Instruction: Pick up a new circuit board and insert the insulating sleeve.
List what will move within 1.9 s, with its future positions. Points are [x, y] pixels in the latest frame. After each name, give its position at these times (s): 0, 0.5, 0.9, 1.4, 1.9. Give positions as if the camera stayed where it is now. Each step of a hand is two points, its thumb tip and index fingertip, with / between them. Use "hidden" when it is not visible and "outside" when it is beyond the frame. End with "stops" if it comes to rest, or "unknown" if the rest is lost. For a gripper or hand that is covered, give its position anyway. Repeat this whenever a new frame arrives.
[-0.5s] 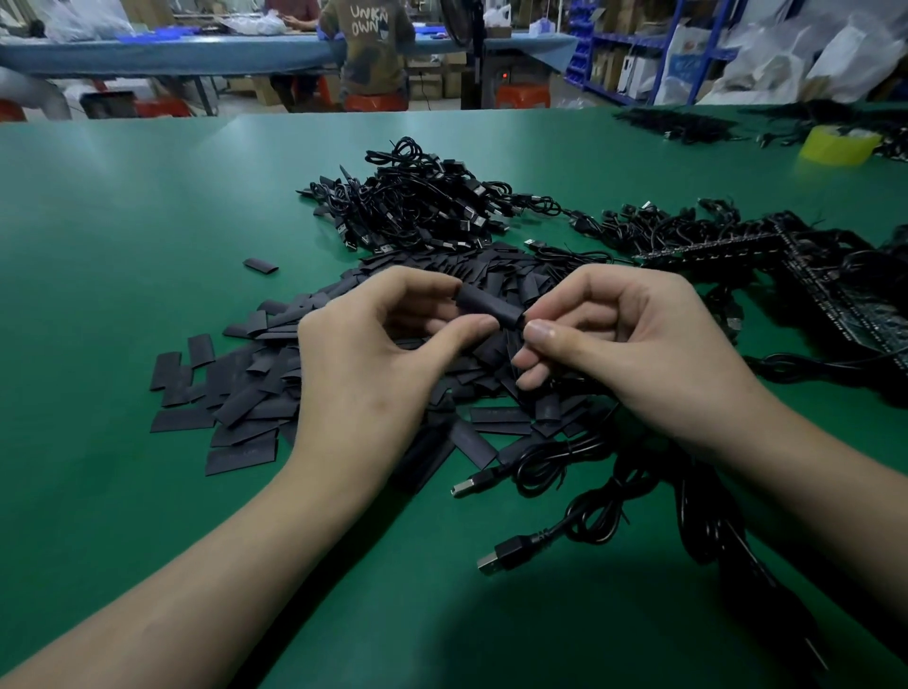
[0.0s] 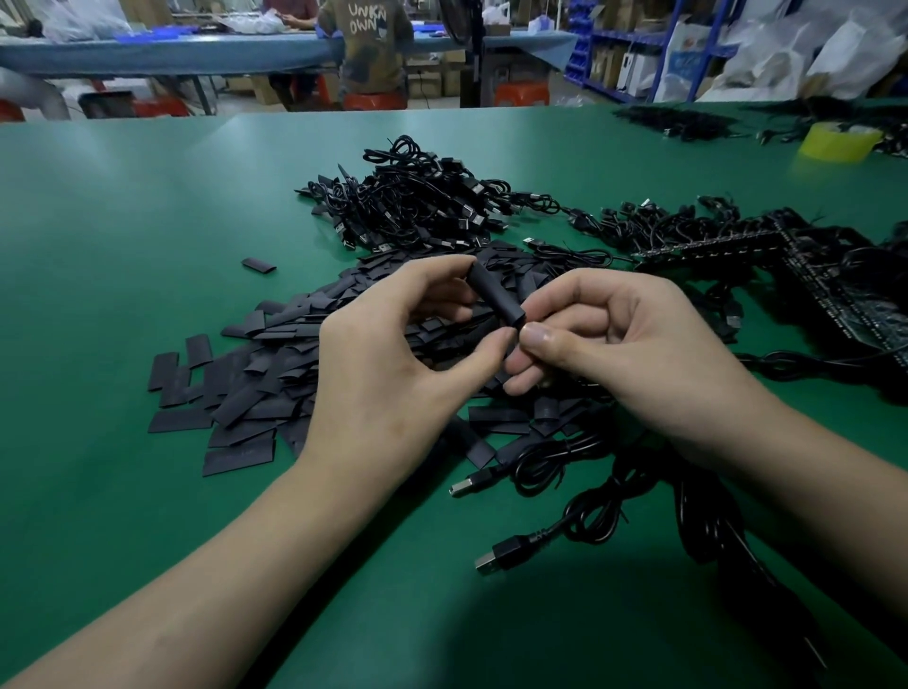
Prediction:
black insulating sleeve: [495, 293] [493, 294] [535, 313] [534, 323] [472, 288]
left hand: [506, 331]/[475, 265] [497, 334]/[477, 265] [516, 352]/[518, 275] [512, 363]/[523, 287] [502, 319]/[464, 261]
right hand: [528, 334]/[525, 326] [525, 335]/[517, 329] [546, 313]/[503, 332] [548, 328]/[508, 343] [534, 374]/[525, 371]

